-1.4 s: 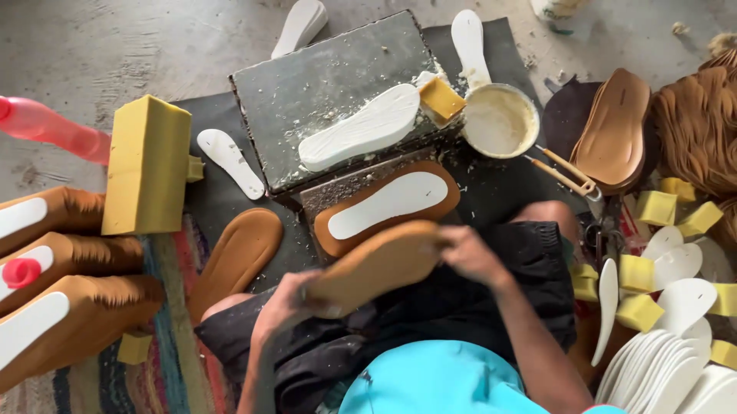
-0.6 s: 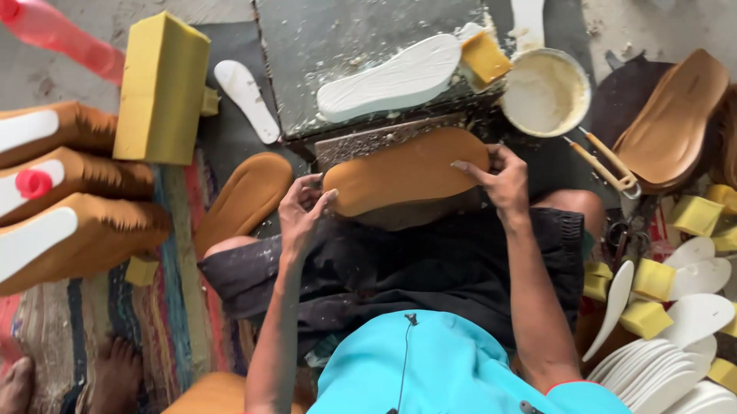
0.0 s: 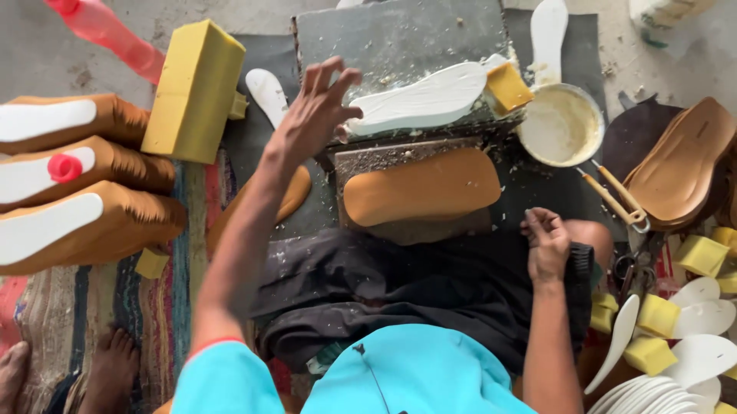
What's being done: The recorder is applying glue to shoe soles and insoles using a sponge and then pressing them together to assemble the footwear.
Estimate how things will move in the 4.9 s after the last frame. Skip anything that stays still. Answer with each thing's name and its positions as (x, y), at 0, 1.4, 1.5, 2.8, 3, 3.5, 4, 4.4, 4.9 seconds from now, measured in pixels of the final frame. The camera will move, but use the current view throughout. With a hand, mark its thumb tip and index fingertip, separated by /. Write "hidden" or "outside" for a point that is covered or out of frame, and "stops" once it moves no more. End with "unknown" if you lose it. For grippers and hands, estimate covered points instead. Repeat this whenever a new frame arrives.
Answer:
brown sole piece: (288, 193) (288, 193) (288, 193) (288, 193) (288, 193) (271, 199) (345, 257) (430, 213) (425, 186)
white foam insole: (417, 99) (437, 192) (435, 191) (418, 184) (419, 177) (426, 186) (426, 186) (426, 186) hidden
left hand: (345, 127)/(357, 109) (357, 206)/(333, 179) (355, 207)/(332, 180) (355, 208)/(338, 189) (364, 207)/(353, 173) (262, 190)/(250, 176) (323, 262)/(335, 238) (356, 243)/(354, 214) (354, 209)/(344, 195)
right hand: (531, 215)/(535, 211) (484, 189)/(495, 175) (477, 191)/(490, 176) (447, 221)/(434, 198) (449, 217)/(436, 193) (565, 220)/(551, 217) (406, 275)/(432, 225) (480, 211)/(480, 197) (469, 189)/(489, 183)

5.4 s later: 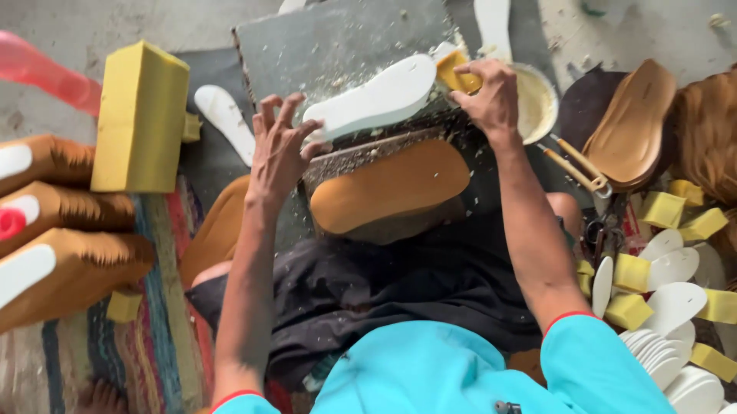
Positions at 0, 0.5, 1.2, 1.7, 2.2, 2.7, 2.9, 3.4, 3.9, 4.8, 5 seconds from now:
glue-stained yellow sponge: (456, 71) (500, 116) (437, 52) (406, 74) (325, 139) (453, 90) (453, 58) (431, 53) stops
white foam insole: (371, 100) (371, 100) (371, 100) (371, 100) (371, 100) (371, 100) (367, 87) (326, 173) (402, 178) (390, 182) (390, 182)
left hand: (321, 150)/(320, 126) (314, 145)/(312, 124) (302, 146)/(317, 120) (330, 94)/(332, 87) (366, 49)/(375, 30) (308, 137)/(304, 133) (295, 130)/(300, 124) (238, 205)/(237, 192) (339, 203)/(324, 187) (335, 206)/(317, 195) (334, 207)/(318, 196)
right hand: (452, 91)/(463, 64) (506, 122)/(501, 112) (443, 67)/(439, 76) (415, 95)/(410, 74) (328, 171)/(321, 144) (458, 114)/(450, 92) (449, 80)/(467, 54) (400, 140)/(398, 115) (459, 171)/(472, 157) (448, 194)/(435, 181) (439, 204)/(412, 178)

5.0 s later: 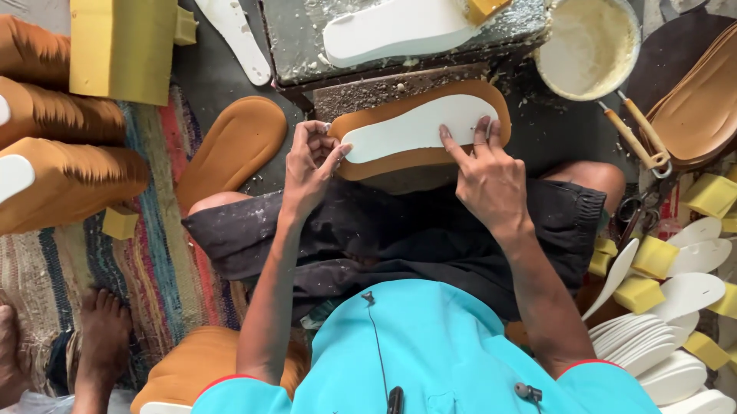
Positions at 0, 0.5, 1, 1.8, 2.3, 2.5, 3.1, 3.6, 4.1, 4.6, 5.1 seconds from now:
glue-stained yellow sponge: (487, 9) (487, 9) (487, 9) (487, 9) (487, 9) (487, 9) (487, 9) (487, 9) outside outside outside
brown sole piece: (233, 151) (233, 151) (233, 151) (211, 142) (373, 253) (476, 149) (467, 104) (427, 107) (452, 115) stops
white foam insole: (417, 128) (435, 121) (435, 121) (435, 121) (435, 121) (435, 121) hidden hidden hidden hidden hidden
left hand: (346, 146)/(328, 131) (329, 138)/(300, 104) (241, 111)/(227, 101) (205, 116)/(198, 109) (345, 235)/(350, 189) (364, 171)/(363, 152) (347, 137)/(338, 119) (325, 113)/(309, 94) (334, 40)/(334, 29) (336, 40)/(341, 27) (321, 40)/(341, 23)
right hand: (467, 159)/(443, 124) (432, 205)/(432, 200) (407, 246)/(415, 241) (545, 159)/(537, 157) (436, 212)/(435, 202) (537, 130)/(535, 133) (495, 99)/(515, 79) (489, 90)/(522, 70) outside (597, 39)/(620, 8) outside

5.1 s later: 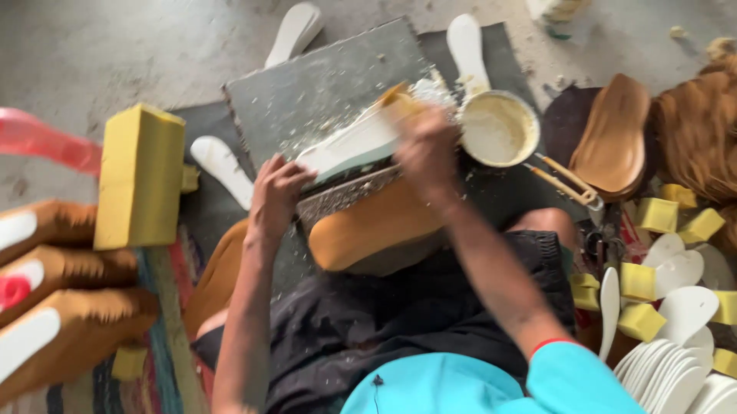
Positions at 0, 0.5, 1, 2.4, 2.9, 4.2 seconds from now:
glue-stained yellow sponge: (400, 105) (431, 89) (328, 215) (404, 138) stops
white foam insole: (349, 145) (349, 145) (349, 145) (340, 260) (393, 230) (390, 224)
left hand: (298, 185)/(311, 173) (308, 173)/(313, 171) (399, 121)/(424, 81) (267, 285)/(261, 274) (333, 256)/(306, 235) (337, 244)/(300, 218)
right hand: (413, 126)/(404, 108) (435, 107)/(432, 82) (318, 229)/(320, 205) (400, 221)/(399, 198) (448, 212)/(459, 194) (416, 241)/(413, 216)

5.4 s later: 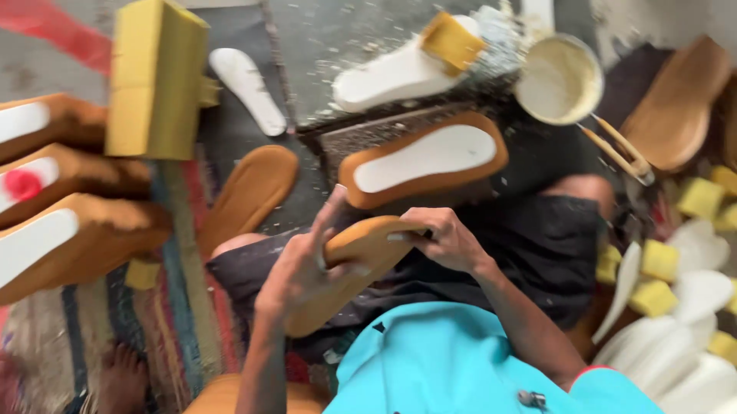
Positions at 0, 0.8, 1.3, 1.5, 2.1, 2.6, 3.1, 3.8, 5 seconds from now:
glue-stained yellow sponge: (451, 43) (451, 43) (465, 22) (559, 38) (512, 10) (405, 21) (396, 32) (388, 65) (444, 17)
brown sole piece: (349, 270) (421, 149) (417, 144) stops
white foam insole: (395, 72) (395, 72) (395, 72) (395, 72) (395, 72) (395, 72) (395, 72) (395, 72) (301, 141)
left hand: (355, 259)/(349, 206) (344, 180)/(335, 167) (347, 103)/(348, 79) (345, 103)/(345, 82) (344, 96)/(342, 79) (349, 96)/(336, 88) (419, 23)/outside (329, 105)/(336, 85) (231, 173)/(224, 162)
right hand: (402, 244)/(394, 228) (471, 141)/(490, 130) (457, 51)/(462, 12) (543, 70)/(556, 37) (491, 47)/(496, 18) (432, 52)/(433, 39) (393, 65)/(394, 34) (389, 99)/(380, 67) (383, 89)/(388, 34)

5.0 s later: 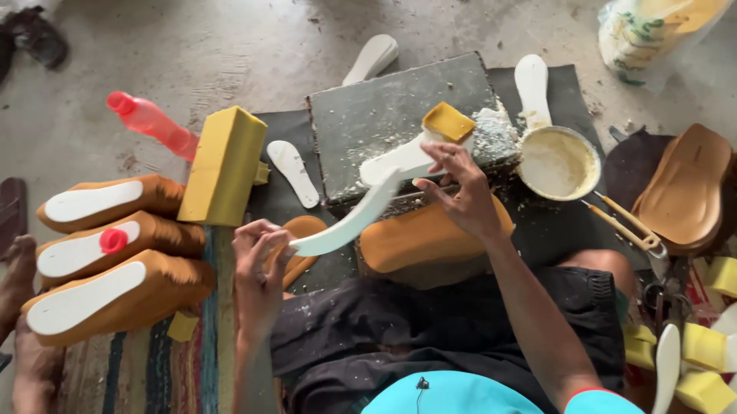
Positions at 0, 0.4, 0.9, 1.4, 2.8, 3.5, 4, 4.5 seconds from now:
white foam insole: (351, 223) (409, 263) (436, 246) (442, 244) (444, 236) (455, 249) (447, 248) (461, 245)
left hand: (293, 246)/(289, 238) (342, 281)/(340, 278) (377, 261)/(358, 248) (378, 259)/(359, 248) (348, 257)/(344, 248) (404, 282)/(405, 265) (390, 275)/(394, 260) (300, 254)/(289, 238)
right hand: (417, 185)/(422, 146) (474, 257)/(475, 237) (493, 239)/(506, 222) (495, 237)/(514, 220) (502, 260)/(494, 235) (499, 285)/(477, 250) (491, 273)/(462, 250) (598, 283)/(592, 271)

